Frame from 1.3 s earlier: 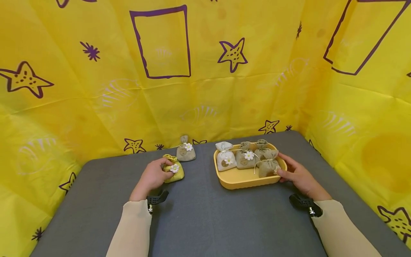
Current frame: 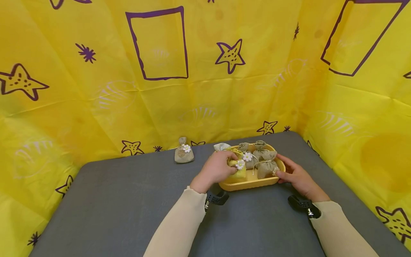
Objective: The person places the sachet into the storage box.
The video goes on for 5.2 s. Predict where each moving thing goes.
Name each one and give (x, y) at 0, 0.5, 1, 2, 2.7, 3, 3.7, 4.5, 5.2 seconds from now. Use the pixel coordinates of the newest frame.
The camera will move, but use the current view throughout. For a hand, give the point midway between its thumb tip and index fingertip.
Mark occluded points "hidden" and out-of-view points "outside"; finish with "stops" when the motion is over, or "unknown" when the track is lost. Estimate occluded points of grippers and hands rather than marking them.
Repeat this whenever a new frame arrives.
yellow sachet with white flower: (238, 169) (249, 170) stops
gray-beige sachet with white flower: (184, 152) (184, 152) (184, 152) (184, 152) (184, 152) (184, 152) (187, 162) (194, 171) (217, 161)
left hand: (236, 166) (247, 170) (250, 172) (210, 167) (152, 162) (167, 153) (182, 163) (193, 172) (211, 161)

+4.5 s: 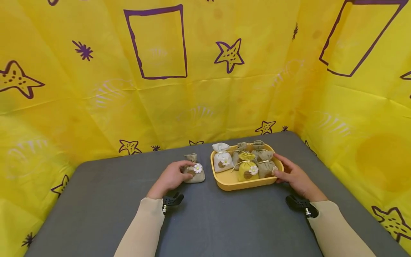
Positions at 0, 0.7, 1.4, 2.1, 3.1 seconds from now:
gray-beige sachet with white flower: (194, 171) (218, 161) (232, 169) stops
left hand: (191, 172) (210, 161) (229, 168) stops

